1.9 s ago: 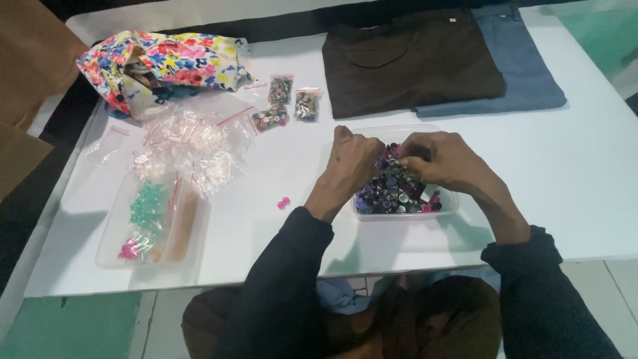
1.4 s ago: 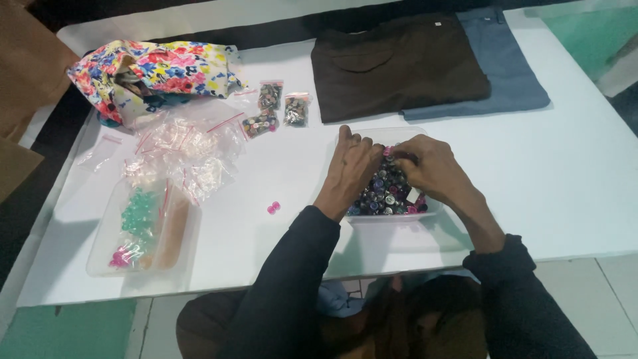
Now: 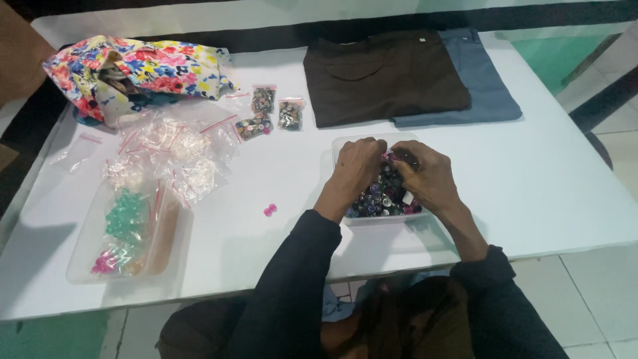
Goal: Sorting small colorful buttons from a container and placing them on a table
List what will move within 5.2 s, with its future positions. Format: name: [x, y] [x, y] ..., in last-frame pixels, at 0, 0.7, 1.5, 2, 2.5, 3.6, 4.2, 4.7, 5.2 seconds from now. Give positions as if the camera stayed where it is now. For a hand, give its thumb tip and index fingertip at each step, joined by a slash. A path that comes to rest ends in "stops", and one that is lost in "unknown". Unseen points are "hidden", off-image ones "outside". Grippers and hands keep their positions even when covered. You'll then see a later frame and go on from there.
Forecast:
left hand: [375, 156]/[384, 150] [353, 174]/[347, 165] [265, 230]/[260, 220] [259, 226]/[252, 215] [263, 235]/[253, 220] [335, 159]/[348, 150] [345, 162]/[349, 164] [339, 156]/[341, 146] [250, 239]/[249, 235]
right hand: [395, 162]/[394, 146] [382, 169]/[384, 158] [268, 222]/[270, 214] [264, 229]/[265, 208] [271, 229]/[278, 202] [363, 160]/[356, 156] [359, 153]/[356, 155] [355, 143]/[355, 136] [277, 239]/[276, 231]

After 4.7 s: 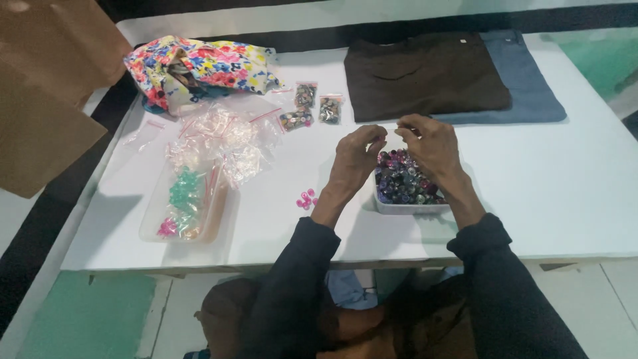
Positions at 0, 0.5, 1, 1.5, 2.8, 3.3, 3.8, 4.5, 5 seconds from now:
small clear zip bag with red seal: hidden hidden hidden hidden [249, 165] [260, 184] [253, 193] [259, 203] [269, 210]
left hand: [383, 142]/[386, 133] [295, 214]/[295, 211] [298, 213]/[289, 195] [306, 217]/[293, 194] [250, 184]/[250, 185] [247, 187]/[250, 185] [256, 202]/[252, 208] [265, 218]/[268, 215] [270, 220]/[270, 209]
right hand: [398, 132]/[399, 125] [318, 218]/[318, 210] [308, 214]/[314, 186] [310, 205]/[310, 183] [265, 173]/[263, 169] [271, 169]/[273, 168] [259, 216]/[256, 202] [269, 215]/[267, 196] [281, 227]/[265, 196]

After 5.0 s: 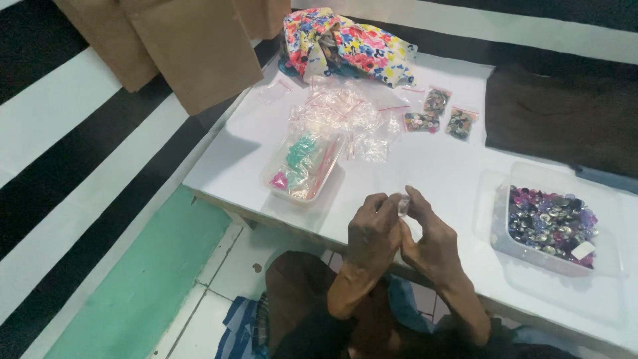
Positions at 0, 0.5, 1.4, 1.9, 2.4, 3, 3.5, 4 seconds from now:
small clear zip bag with red seal: [401, 200] [396, 190] [410, 222] [381, 203] [369, 193] [392, 201] stops
left hand: [396, 211]/[404, 200] [395, 204]/[399, 201] [397, 225]/[409, 221] [367, 202]/[369, 205] [360, 192]/[366, 189] [385, 196]/[388, 187] [392, 195]/[395, 183] [388, 193]/[391, 188]
right hand: [403, 221]/[405, 186] [416, 217]/[421, 198] [425, 239]/[418, 224] [397, 226]/[409, 186] [418, 208]/[425, 198] [434, 206]/[436, 198] [404, 192]/[405, 183] [416, 205]/[417, 196]

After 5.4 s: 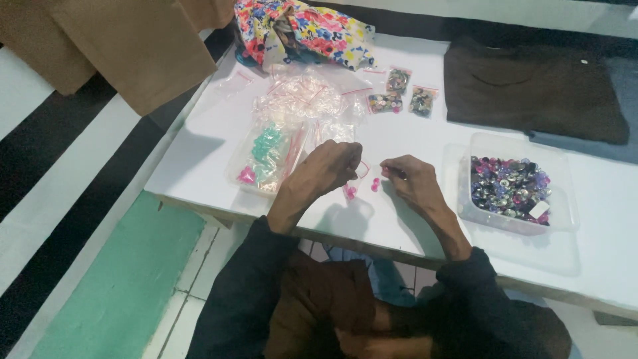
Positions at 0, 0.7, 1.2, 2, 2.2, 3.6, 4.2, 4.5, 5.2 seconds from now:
small clear zip bag with red seal: [354, 182] [353, 179] [353, 181] [365, 184] [372, 188] [365, 196] [346, 183] [251, 167] [255, 174]
bunch of pink buttons: [351, 191] [350, 189] [349, 191] [363, 195] [372, 198] [366, 206] [342, 198] [245, 175] [250, 178]
left hand: [353, 175]/[353, 169] [347, 171]/[352, 154] [350, 174]/[354, 155] [370, 183]/[358, 149] [369, 175]/[364, 170] [363, 175]/[361, 177] [342, 182]/[342, 160] [261, 154]/[272, 149] [247, 170]/[244, 168]
right hand: [385, 172]/[384, 162] [373, 184]/[371, 172] [380, 162]/[379, 154] [371, 184]/[378, 135] [371, 186]/[370, 159] [366, 176]/[363, 164] [369, 166]/[367, 161] [295, 171]/[302, 153] [267, 201]/[270, 190]

